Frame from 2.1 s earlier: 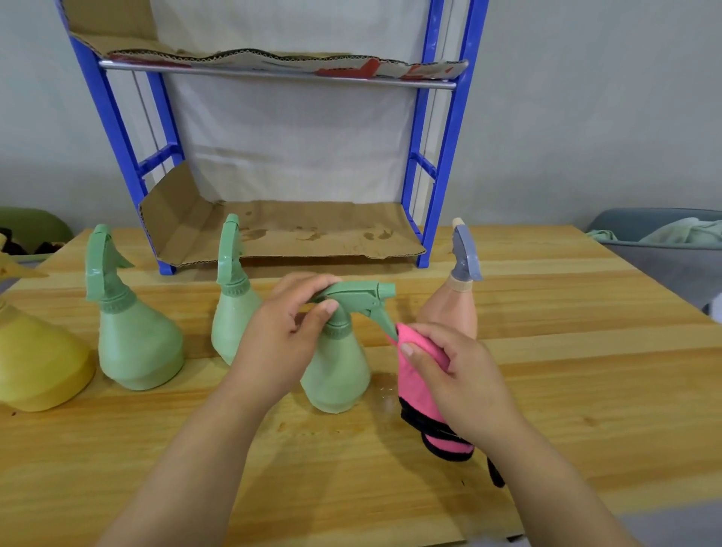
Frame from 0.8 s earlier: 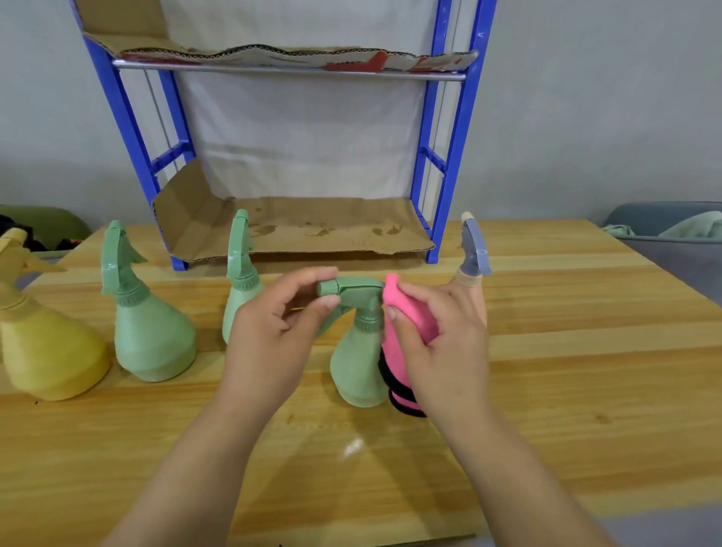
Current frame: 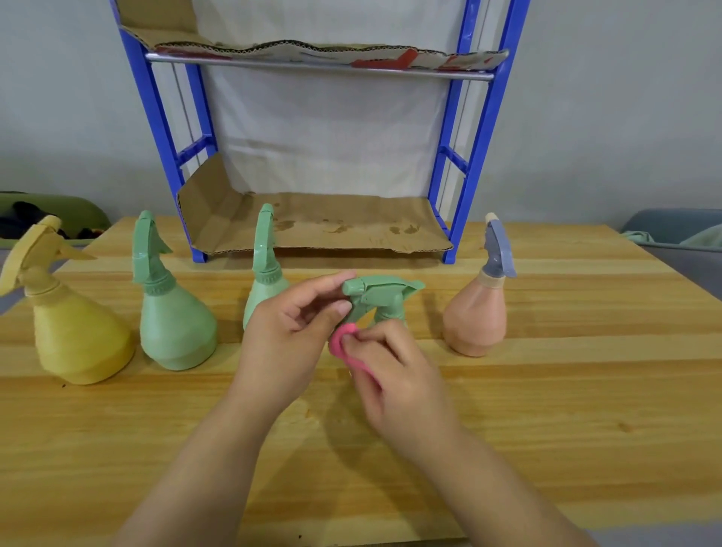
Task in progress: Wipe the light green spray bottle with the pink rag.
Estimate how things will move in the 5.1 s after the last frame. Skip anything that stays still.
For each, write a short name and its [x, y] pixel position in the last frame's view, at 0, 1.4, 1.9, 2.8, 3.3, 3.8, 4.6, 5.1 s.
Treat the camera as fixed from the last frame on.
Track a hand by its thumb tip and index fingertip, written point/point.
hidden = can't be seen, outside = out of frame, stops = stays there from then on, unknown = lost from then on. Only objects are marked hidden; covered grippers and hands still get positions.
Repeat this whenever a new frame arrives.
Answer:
light green spray bottle: [389, 314] [378, 353] [366, 380] [351, 378] [360, 377] [356, 369] [352, 341] [366, 332]
pink rag with black trim: [345, 344] [418, 376] [415, 396] [394, 403] [413, 419] [407, 421] [387, 360] [395, 354]
left hand: [347, 306]/[360, 271] [367, 289]/[376, 267] [372, 299]/[389, 267] [369, 320]/[367, 279] [353, 355]/[351, 313] [375, 413]/[348, 335] [388, 380]/[349, 322] [381, 368]/[359, 315]
right hand: [353, 347]/[343, 336] [412, 320]/[411, 306] [394, 351]/[392, 324] [375, 350]/[363, 335] [402, 379]/[395, 341] [403, 390]/[394, 351] [390, 338]/[383, 296] [400, 339]/[402, 283]

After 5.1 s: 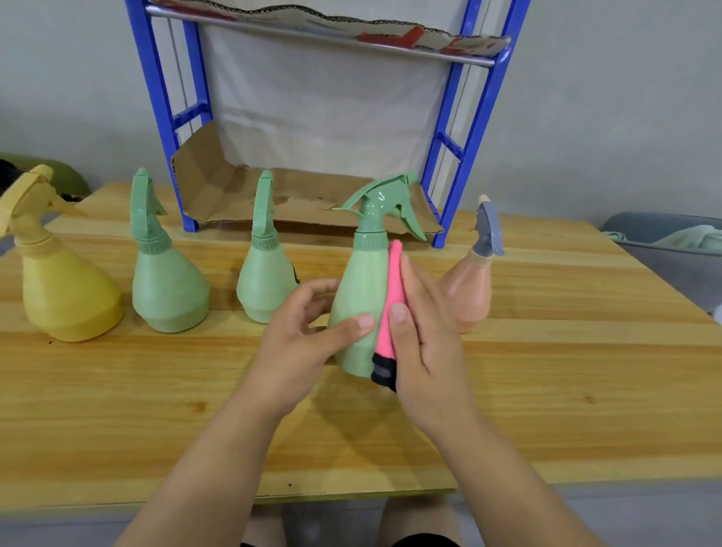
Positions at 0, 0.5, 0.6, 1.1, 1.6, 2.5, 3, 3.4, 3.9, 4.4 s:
light green spray bottle: [363, 293] [383, 292] [385, 289] [406, 281] [420, 280] [419, 266] [411, 270] [426, 269] [423, 273] [429, 268]
pink rag with black trim: [389, 316] [406, 322] [409, 315] [427, 316] [445, 315] [441, 308] [438, 308] [455, 308] [463, 305] [474, 302]
left hand: [378, 325]/[356, 280] [378, 322]/[366, 281] [391, 329]/[369, 276] [405, 327]/[387, 256] [388, 294]/[397, 266] [418, 311]/[397, 246] [418, 315]/[403, 252] [404, 292]/[407, 259] [401, 291]/[401, 271] [413, 307]/[403, 269]
right hand: [396, 300]/[399, 250] [416, 284]/[401, 250] [424, 275]/[411, 236] [442, 269]/[420, 243] [464, 270]/[446, 243] [465, 267]/[461, 219] [452, 264]/[449, 220] [470, 262]/[451, 227] [468, 255]/[448, 225] [470, 260]/[449, 242]

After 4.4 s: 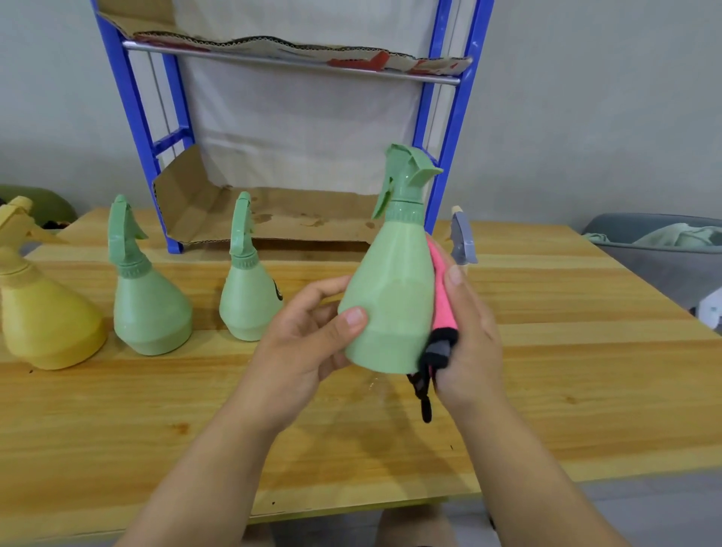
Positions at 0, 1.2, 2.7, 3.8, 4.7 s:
light green spray bottle: [394, 280] [386, 295] [382, 258] [381, 297] [399, 301]
pink rag with black trim: [441, 310] [409, 319] [429, 329] [415, 342] [455, 359]
left hand: [375, 318]/[373, 281] [389, 343]/[382, 285] [374, 301]/[374, 272] [395, 326]/[368, 297] [404, 328]/[377, 290]
right hand: [435, 270]/[414, 253] [420, 270]/[417, 228] [432, 284]/[391, 299] [430, 307]/[406, 278] [447, 321]/[436, 302]

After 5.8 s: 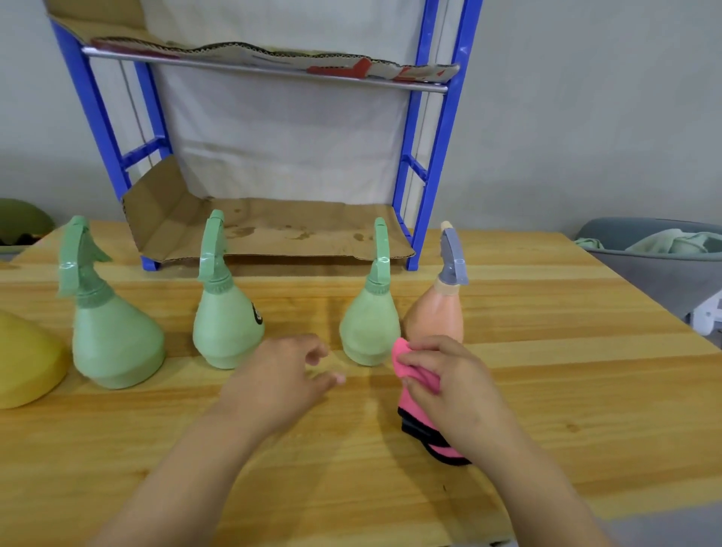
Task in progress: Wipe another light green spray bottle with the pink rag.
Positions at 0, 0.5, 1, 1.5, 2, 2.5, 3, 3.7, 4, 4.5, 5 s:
light green spray bottle with black label: [226, 315] [226, 315] [243, 335] [277, 390] [268, 397] [261, 394] [251, 394] [250, 399] [254, 395] [260, 394] [259, 389]
pink rag with black trim: [419, 400] [327, 371] [337, 340] [332, 334] [270, 336] [292, 358] [301, 365] [291, 378] [320, 375] [330, 380] [333, 384]
left hand: [347, 368]/[333, 347] [228, 300]/[187, 268] [250, 295]/[242, 273] [291, 356]/[290, 327] [278, 359]/[275, 331] [270, 355]/[278, 320] [250, 338]/[265, 302] [271, 328]/[270, 301] [264, 325]/[267, 303] [266, 324]/[272, 300] [266, 319]/[271, 297]
right hand: [403, 376]/[391, 353] [308, 350]/[296, 335] [323, 334]/[317, 287] [327, 318]/[310, 273] [302, 355]/[254, 339] [293, 339]/[273, 303] [295, 333]/[288, 289] [296, 344]/[288, 310] [317, 335]/[321, 294] [313, 334]/[308, 313] [313, 337]/[311, 313]

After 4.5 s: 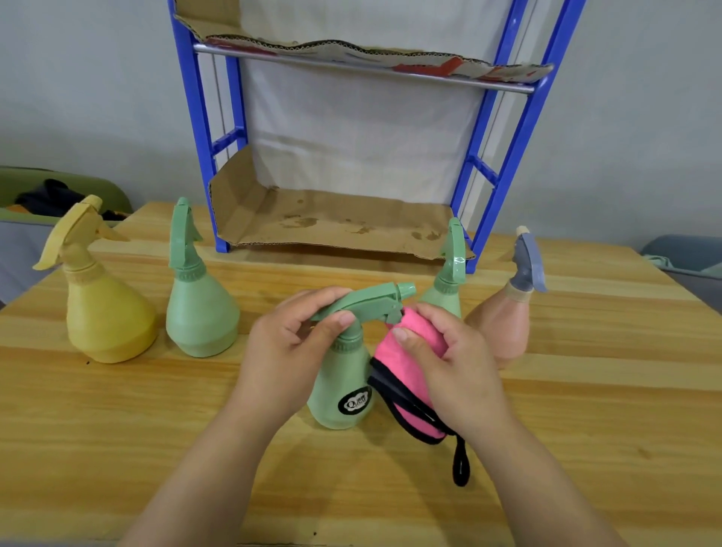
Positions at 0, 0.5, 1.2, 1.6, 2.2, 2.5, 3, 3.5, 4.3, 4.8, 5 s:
light green spray bottle with black label: [342, 377] [341, 372] [361, 384] [353, 375] [345, 391] [374, 337] [360, 323] [349, 368] [336, 371] [348, 332] [351, 315]
pink rag with black trim: [406, 372] [409, 376] [421, 421] [401, 381] [369, 353] [331, 384] [380, 377] [391, 377] [372, 397] [359, 395] [350, 387]
left hand: [353, 312]/[365, 289] [352, 307]/[365, 287] [405, 337]/[395, 297] [344, 310]/[351, 280] [354, 319]/[362, 285] [348, 315]/[354, 282] [375, 318]/[382, 300] [364, 315]/[379, 303] [345, 310]/[333, 291] [351, 324]/[349, 308] [352, 323]/[359, 322]
right hand: [392, 326]/[388, 305] [393, 329]/[390, 305] [409, 375]/[400, 337] [392, 352]/[408, 312] [372, 325]/[369, 303] [340, 366]/[330, 349] [378, 334]/[395, 305] [384, 321]/[379, 315] [359, 363]/[362, 335] [359, 344]/[375, 309] [349, 334]/[354, 303]

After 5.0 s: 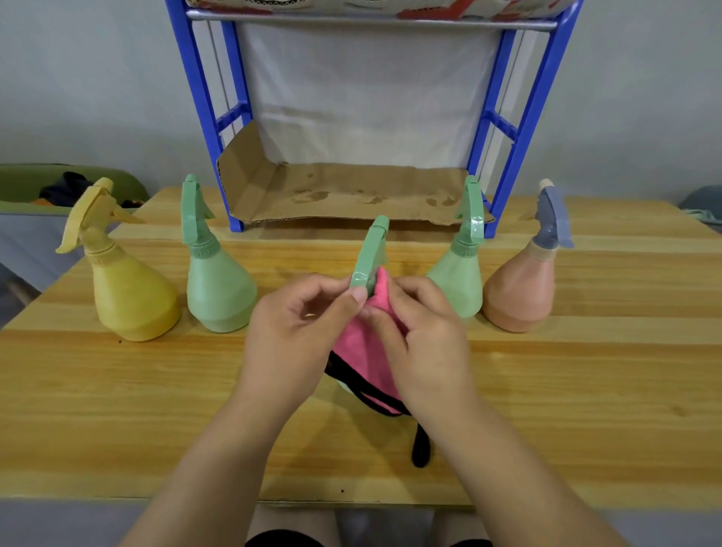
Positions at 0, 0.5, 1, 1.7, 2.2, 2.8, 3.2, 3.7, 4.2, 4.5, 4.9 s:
light green spray bottle with black label: [364, 280] [362, 297] [343, 333] [362, 340] [372, 335] [375, 323] [398, 334] [401, 321] [399, 304] [412, 309] [424, 300]
pink rag with black trim: [368, 352] [388, 353] [379, 372] [409, 389] [431, 385] [403, 350] [447, 342] [447, 325] [432, 314] [448, 320] [473, 321]
left hand: [366, 287]/[373, 286] [364, 291]/[380, 272] [352, 294]/[368, 278] [371, 376]/[352, 312] [388, 358]/[361, 315] [398, 346]/[385, 302] [393, 361]/[392, 302] [411, 368]/[392, 288] [392, 328]/[384, 280] [412, 354]/[394, 288] [417, 343]/[402, 288]
right hand: [364, 299]/[368, 269] [363, 293]/[358, 293] [361, 317]/[364, 316] [415, 351]/[417, 336] [438, 340]/[440, 323] [407, 314]/[394, 274] [439, 290]/[413, 273] [450, 272]/[444, 272] [429, 278]/[416, 236] [452, 274]/[415, 254] [463, 267]/[431, 255]

